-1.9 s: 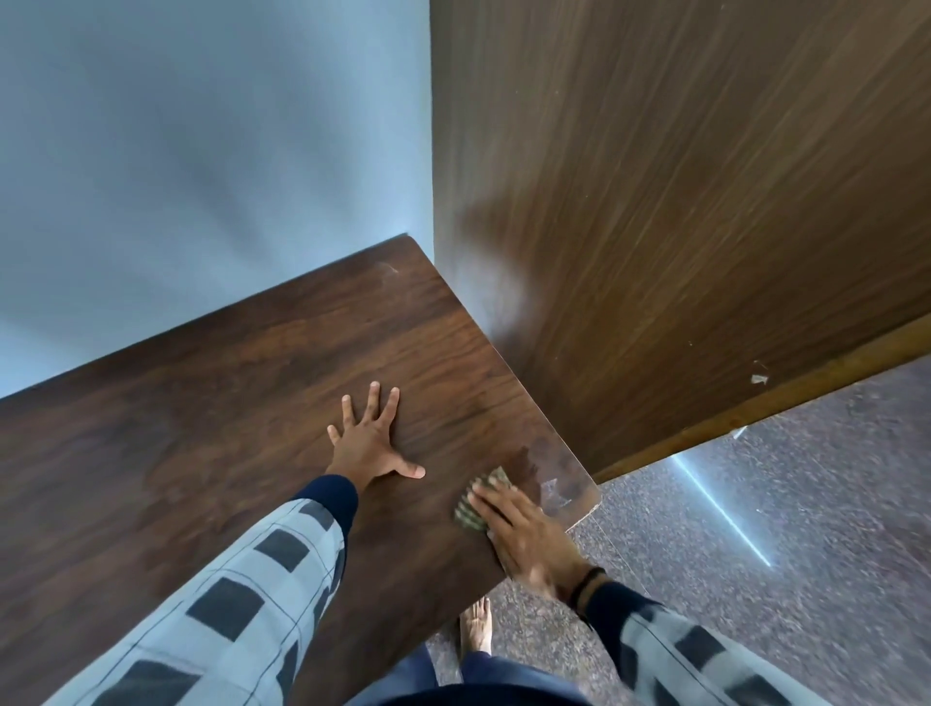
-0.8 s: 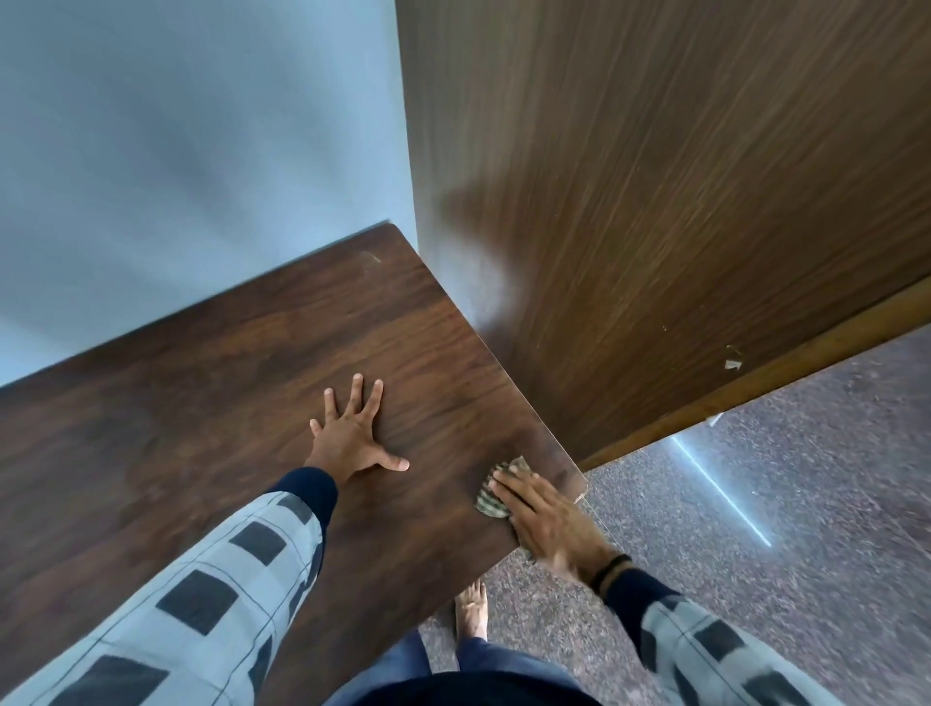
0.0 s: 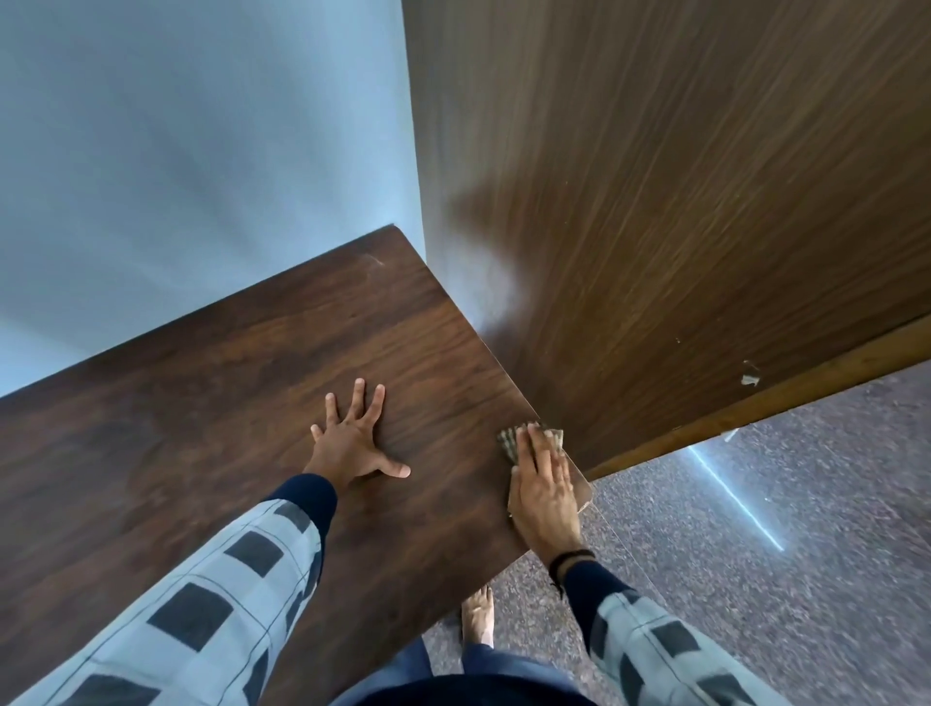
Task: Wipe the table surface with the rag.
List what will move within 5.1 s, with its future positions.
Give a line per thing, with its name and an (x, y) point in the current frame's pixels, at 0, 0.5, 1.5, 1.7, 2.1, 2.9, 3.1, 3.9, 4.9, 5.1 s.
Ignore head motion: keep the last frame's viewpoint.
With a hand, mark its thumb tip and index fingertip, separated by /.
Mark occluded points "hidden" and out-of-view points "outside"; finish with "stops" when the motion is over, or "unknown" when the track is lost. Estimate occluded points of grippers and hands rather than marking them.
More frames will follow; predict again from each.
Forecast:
green checkered rag: (528, 450) (492, 410) (487, 407) (496, 410) (515, 434) (458, 377) (428, 323) (390, 314) (366, 258) (339, 277)
left hand: (410, 477)/(380, 387) (409, 479)/(378, 387) (407, 476)/(378, 385) (407, 479)/(377, 387) (407, 478)/(378, 385) (405, 457)/(370, 373) (388, 411)/(338, 335) (356, 397)/(319, 315) stops
right hand: (519, 469)/(522, 433) (482, 431)/(481, 395) (491, 420)/(477, 394) (498, 426)/(487, 396) (519, 453)/(504, 422) (458, 391)/(448, 365) (422, 332)/(419, 308) (383, 329)/(375, 303) (363, 265)/(356, 243) (338, 284)/(326, 262)

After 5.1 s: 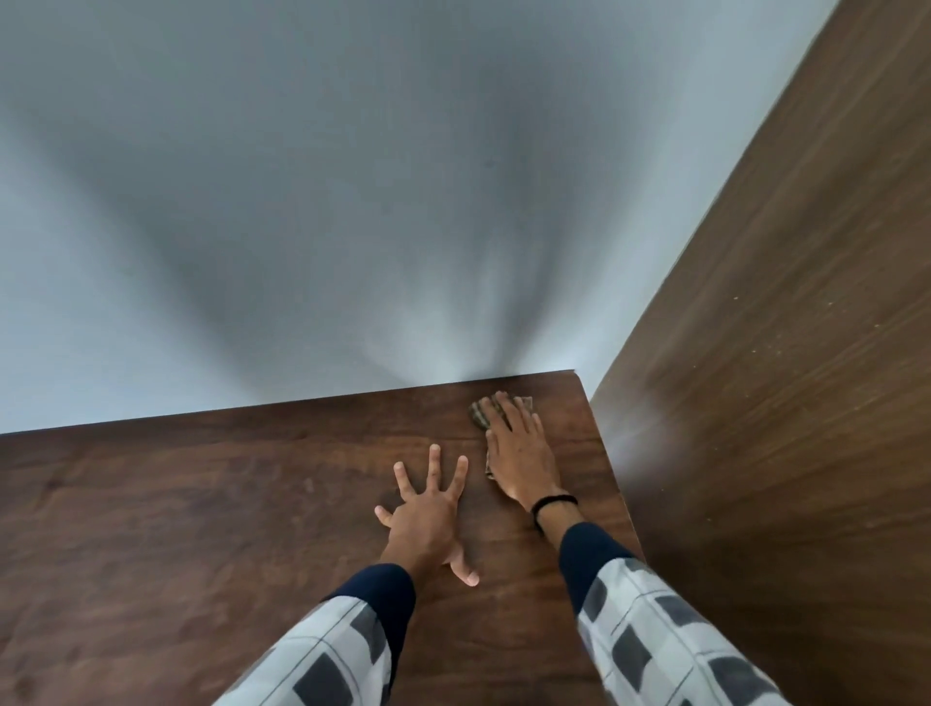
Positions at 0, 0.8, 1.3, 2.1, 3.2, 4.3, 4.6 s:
green checkered rag: (499, 419) (503, 404) (559, 400) (565, 441) (637, 644) (620, 583) (647, 661)
left hand: (474, 590)/(464, 459) (472, 591)/(463, 459) (471, 592)/(463, 459) (473, 595)/(463, 461) (472, 596)/(465, 463) outside/(535, 546) outside/(545, 584)
right hand: (496, 428)/(491, 396) (504, 418)/(491, 386) (559, 413)/(567, 386) (562, 454)/(566, 424) (617, 668)/(632, 622) (605, 596)/(618, 559) (630, 680)/(644, 630)

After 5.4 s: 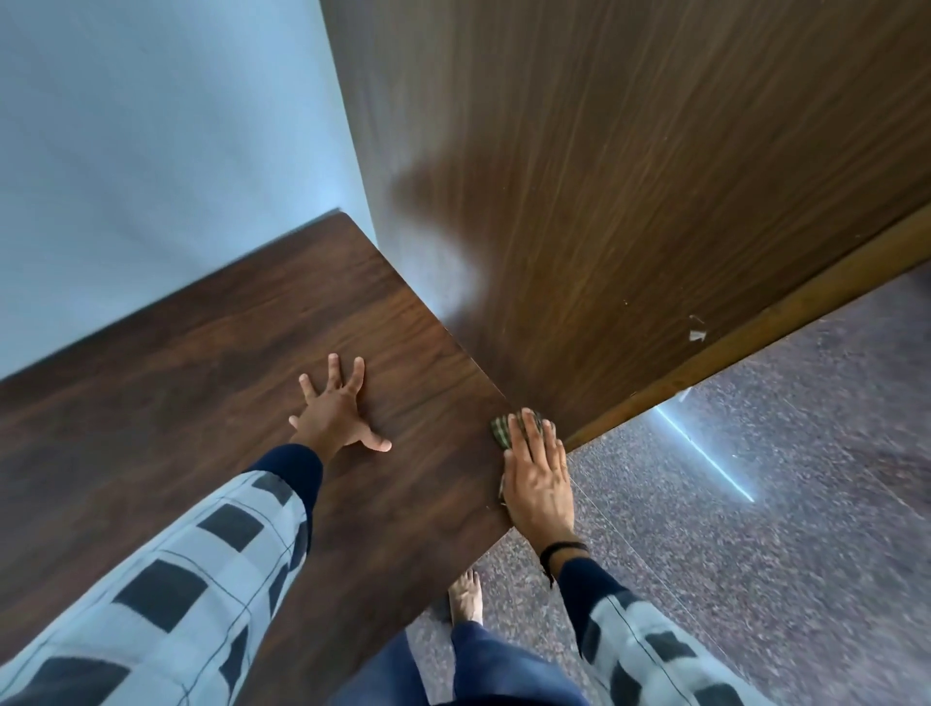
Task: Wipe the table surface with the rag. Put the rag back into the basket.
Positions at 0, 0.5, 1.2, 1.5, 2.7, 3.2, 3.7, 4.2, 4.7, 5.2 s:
green checkered rag: (516, 438) (481, 486) (380, 490) (262, 479) hidden hidden hidden outside outside outside
left hand: (386, 458)/(360, 361) (385, 457)/(359, 361) (312, 411)/(310, 376) (219, 441)/(227, 405) unknown
right hand: (513, 456)/(517, 420) (483, 511)/(472, 472) (380, 475)/(355, 451) (226, 456)/(232, 451) unknown

